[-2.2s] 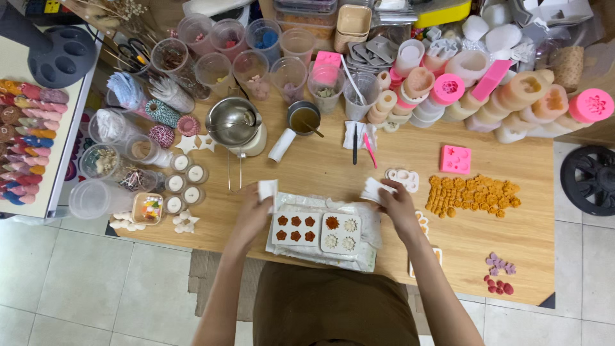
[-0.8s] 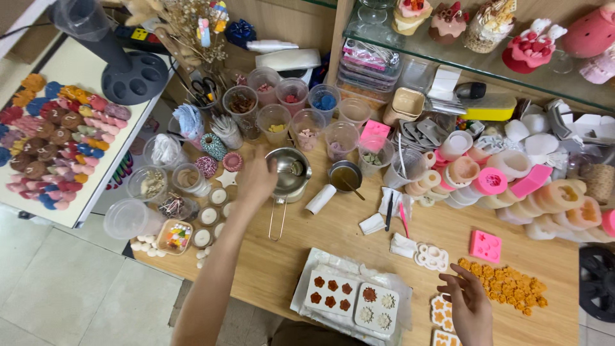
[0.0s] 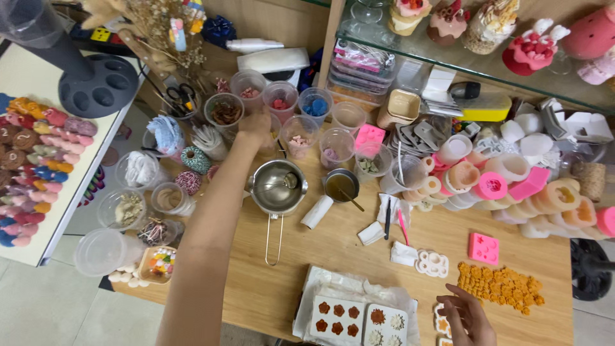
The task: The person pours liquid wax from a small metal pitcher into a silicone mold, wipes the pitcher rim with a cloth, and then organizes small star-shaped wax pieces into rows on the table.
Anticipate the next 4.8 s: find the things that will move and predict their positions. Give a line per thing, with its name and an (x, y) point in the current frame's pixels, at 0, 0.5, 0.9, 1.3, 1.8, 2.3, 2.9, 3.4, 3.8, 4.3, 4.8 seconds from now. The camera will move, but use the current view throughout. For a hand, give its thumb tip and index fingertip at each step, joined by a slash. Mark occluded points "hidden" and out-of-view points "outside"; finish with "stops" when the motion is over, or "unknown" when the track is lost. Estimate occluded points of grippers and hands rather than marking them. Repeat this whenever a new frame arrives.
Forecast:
clear plastic cup of yellow wax pieces: (266, 131) (270, 128) (335, 220) (304, 273) (329, 256) (343, 247) (283, 126) (273, 142) stops
left hand: (270, 143)/(262, 104) (274, 147)/(261, 102) (344, 251)/(317, 200) (336, 304)/(278, 277) (253, 306)/(240, 307) (267, 297)/(258, 285) (275, 289)/(264, 276) (276, 286)/(265, 272) stops
right hand: (447, 305)/(450, 289) (449, 305)/(450, 287) (356, 319)/(398, 278) (300, 304)/(334, 261) (317, 285)/(343, 245) (322, 278)/(364, 232) (274, 144)/(296, 127) (261, 158)/(288, 120) (256, 165)/(281, 117) (345, 159)/(354, 148) (331, 169)/(356, 134)

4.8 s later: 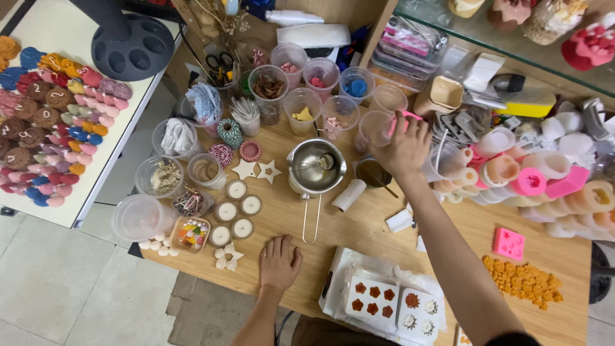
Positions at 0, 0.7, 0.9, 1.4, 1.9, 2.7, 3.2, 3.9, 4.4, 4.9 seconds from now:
clear plastic cup for purple wax: (375, 132) (403, 133) (398, 147) (360, 163) (347, 157) (386, 124) (387, 126) (369, 136) stops
right hand: (370, 142)/(401, 109) (377, 145)/(435, 118) (372, 164)/(434, 135) (335, 191)/(334, 146) (331, 174)/(313, 153) (371, 145)/(408, 95) (373, 139)/(411, 112) (359, 147)/(392, 115) (377, 110)/(414, 88) (369, 106)/(405, 77)

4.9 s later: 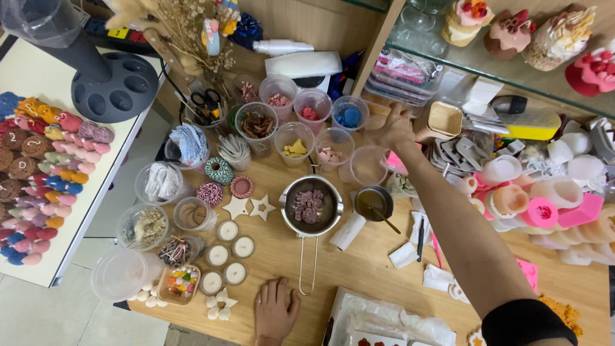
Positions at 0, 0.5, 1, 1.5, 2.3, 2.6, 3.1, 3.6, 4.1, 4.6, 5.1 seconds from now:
clear plastic cup for purple wax: (367, 166) (367, 166) (363, 165) (362, 165) (371, 169) (381, 174) stops
empty clear plastic cup: (377, 119) (378, 121) (386, 136) stops
left hand: (294, 293)/(285, 279) (293, 296)/(283, 281) (293, 296)/(283, 283) (291, 300)/(282, 287) (293, 303)/(283, 289) (290, 298)/(280, 288) (260, 288)/(248, 281) (261, 309)/(246, 301) outside outside outside
right hand: (361, 135)/(396, 103) (364, 135)/(390, 98) (351, 184)/(379, 140) (352, 179)/(387, 142) (355, 187)/(397, 145) (446, 248)/(471, 230) outside outside outside outside outside

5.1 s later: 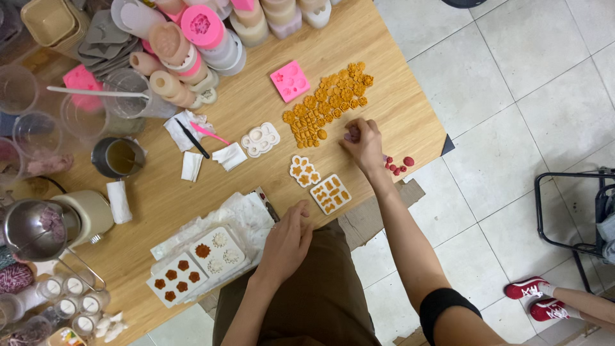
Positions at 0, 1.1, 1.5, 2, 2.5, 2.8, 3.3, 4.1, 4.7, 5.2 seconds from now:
bunch of small purple wax pieces: (353, 135) (351, 139) (355, 138) (376, 110) (377, 91) (377, 89) (376, 87) (375, 82) (385, 67) (374, 61)
left hand: (310, 226)/(305, 203) (308, 237)/(305, 214) (309, 240)/(306, 217) (309, 243)/(306, 222) (309, 243)/(307, 223) (308, 244)/(307, 225) stops
right hand: (340, 140)/(349, 126) (352, 148)/(365, 124) (359, 143)/(368, 120) (371, 114)/(381, 101) (372, 101)/(386, 82) (376, 98)/(386, 79) (379, 97)/(393, 79) (368, 91)/(381, 71) (382, 68)/(392, 58) (376, 59)/(384, 54)

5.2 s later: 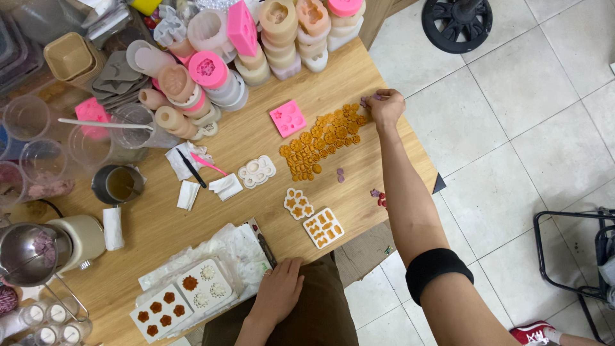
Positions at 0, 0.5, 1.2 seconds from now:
right hand: (369, 98)/(377, 93) (385, 96)/(383, 90) (371, 183)/(370, 176)

